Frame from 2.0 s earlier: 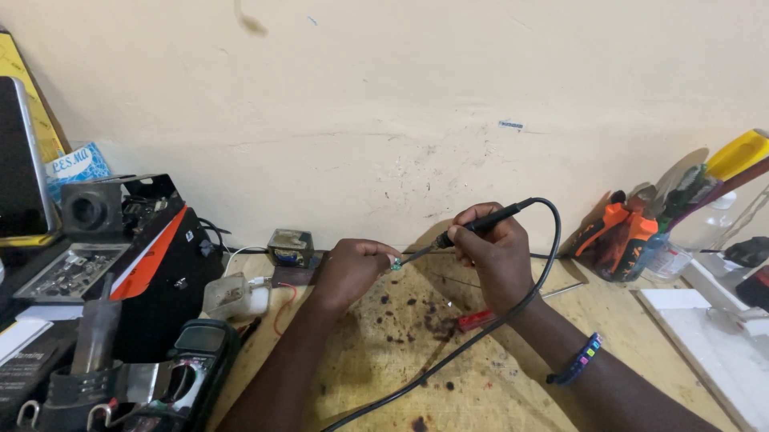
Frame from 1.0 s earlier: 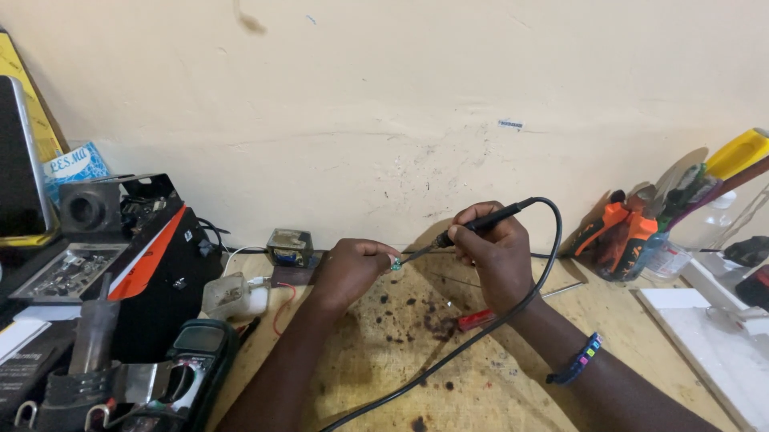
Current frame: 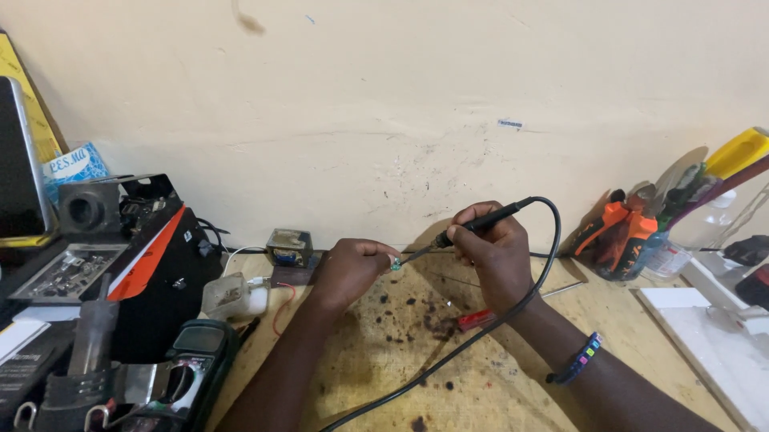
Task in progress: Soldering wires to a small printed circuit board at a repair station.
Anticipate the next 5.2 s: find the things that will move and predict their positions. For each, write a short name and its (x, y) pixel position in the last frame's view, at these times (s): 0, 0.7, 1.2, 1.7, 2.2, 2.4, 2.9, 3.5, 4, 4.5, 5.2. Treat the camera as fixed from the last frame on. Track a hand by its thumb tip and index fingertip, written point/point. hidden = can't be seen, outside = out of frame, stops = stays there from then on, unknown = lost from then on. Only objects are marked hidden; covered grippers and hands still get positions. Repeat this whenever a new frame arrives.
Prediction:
small green circuit board: (394, 264) (394, 264) (394, 263) (396, 264) (395, 264) (395, 264) (395, 266) (399, 249) (401, 248) (388, 267) (386, 271)
black corded soldering iron: (469, 228) (469, 228) (469, 228) (469, 228) (469, 229) (470, 228) (475, 226) (475, 220) (476, 225) (464, 236) (455, 241)
left hand: (390, 257)/(398, 250) (389, 258)/(398, 249) (388, 258)/(398, 249) (389, 258)/(399, 250) (389, 259)/(398, 252) (389, 259)/(398, 252) (389, 256)/(397, 247) (392, 238)/(401, 228) (397, 239)/(406, 228) (379, 257)/(384, 254) (380, 257)/(387, 255)
right hand: (450, 232)/(460, 222) (449, 231)/(459, 222) (450, 231)/(460, 223) (449, 232)/(460, 223) (450, 231)/(460, 223) (450, 232)/(460, 222) (455, 229)/(466, 220) (457, 218)/(470, 214) (445, 228)/(469, 218) (433, 242)/(449, 231) (425, 247)/(439, 240)

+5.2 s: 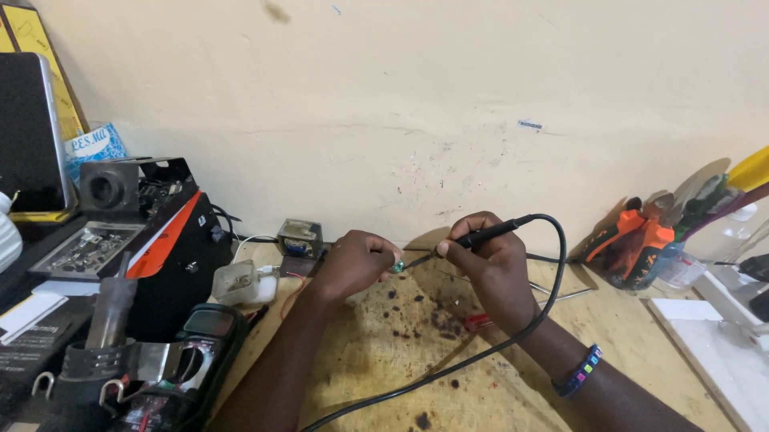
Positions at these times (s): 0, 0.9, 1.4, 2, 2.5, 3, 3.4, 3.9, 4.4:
small green circuit board: (398, 266) (399, 268) (399, 267) (399, 266) (398, 265) (331, 200) (322, 196) (402, 238) (420, 251)
black corded soldering iron: (470, 240) (470, 241) (470, 240) (472, 240) (478, 235) (407, 216) (374, 216) (482, 226) (457, 262)
left hand: (392, 252)/(399, 250) (393, 252)/(400, 250) (393, 253)/(402, 250) (393, 253)/(401, 250) (392, 253)/(400, 251) (319, 196)/(328, 189) (313, 197)/(320, 189) (394, 233)/(401, 232) (415, 246)/(420, 243)
right hand: (440, 244)/(454, 237) (439, 245)/(451, 239) (438, 245)/(451, 239) (442, 245)/(455, 239) (449, 239)/(462, 234) (384, 219)/(395, 213) (352, 228)/(360, 223) (451, 221)/(463, 213) (439, 257)/(432, 250)

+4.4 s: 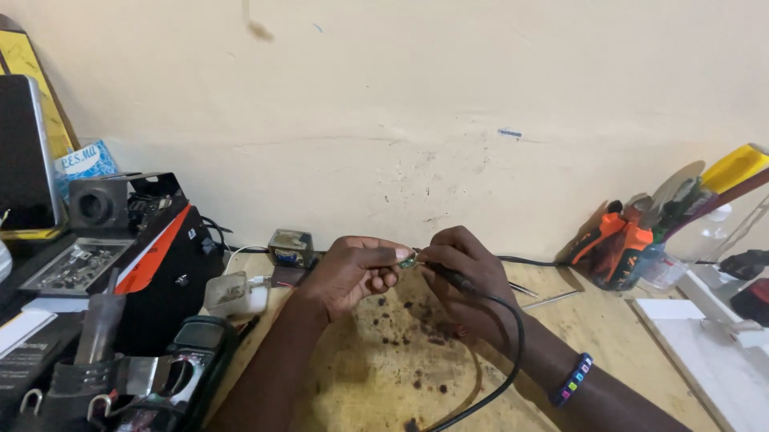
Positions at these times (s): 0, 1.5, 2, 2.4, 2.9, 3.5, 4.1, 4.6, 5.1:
small green circuit board: (407, 259) (405, 252) (403, 246) (388, 237) (374, 239) (381, 245) stops
black corded soldering iron: (442, 270) (441, 279) (440, 282) (457, 250) (463, 235) (457, 241) stops
left hand: (402, 254)/(408, 251) (398, 246)/(403, 236) (398, 241)/(402, 226) (380, 235)/(383, 220) (368, 242)/(369, 228) (376, 249)/(377, 237) stops
right hand: (425, 265)/(418, 259) (428, 267)/(411, 259) (423, 270)/(413, 275) (431, 248)/(444, 244) (444, 236)/(455, 226) (433, 244)/(442, 232) stops

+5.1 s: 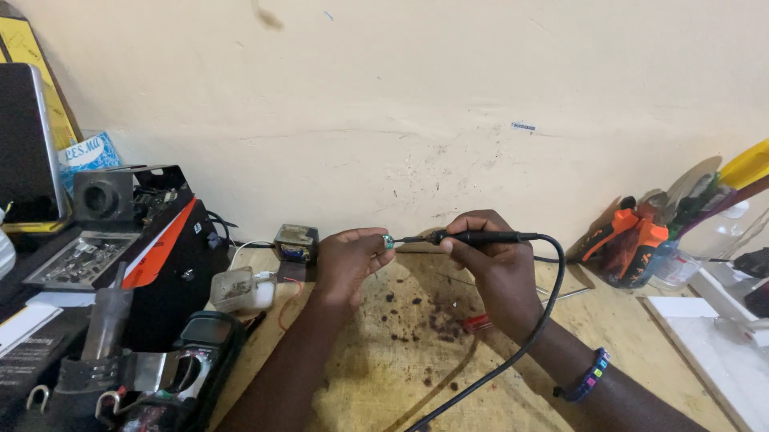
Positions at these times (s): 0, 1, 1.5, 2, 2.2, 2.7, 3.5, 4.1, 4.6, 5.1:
right hand: (441, 241)/(449, 231) (440, 242)/(445, 231) (441, 246)/(448, 236) (446, 243)/(455, 236) (444, 244)/(452, 236) (438, 253)/(446, 246) stops

